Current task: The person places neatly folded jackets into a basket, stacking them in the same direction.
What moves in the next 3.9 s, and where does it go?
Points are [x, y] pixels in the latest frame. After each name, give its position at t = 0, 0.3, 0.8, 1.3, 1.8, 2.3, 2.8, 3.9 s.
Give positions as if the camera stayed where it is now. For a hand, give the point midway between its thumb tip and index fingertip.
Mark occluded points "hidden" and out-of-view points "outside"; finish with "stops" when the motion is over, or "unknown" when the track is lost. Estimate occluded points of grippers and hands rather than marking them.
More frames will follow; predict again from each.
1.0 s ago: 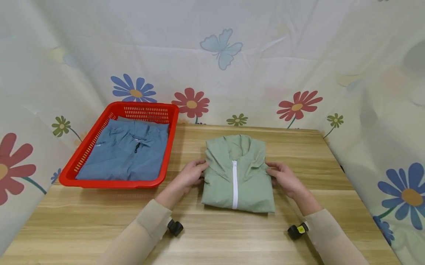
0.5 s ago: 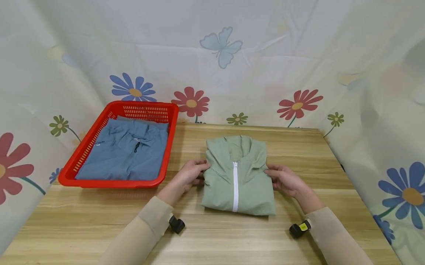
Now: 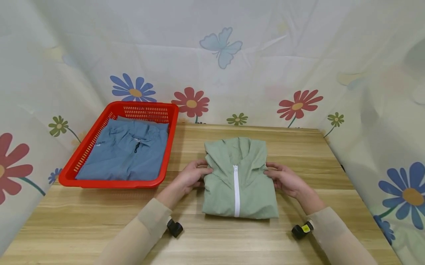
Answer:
folded light green jacket with white zipper: [238, 178] [238, 180] [236, 181] [224, 175] [211, 170] [189, 159] [173, 154] hidden
left hand: [209, 166] [208, 167] [205, 167] [194, 163] [182, 157] [162, 147] [148, 142] unknown
right hand: [259, 167] [259, 167] [255, 166] [246, 160] [234, 154] [215, 146] [200, 143] unknown

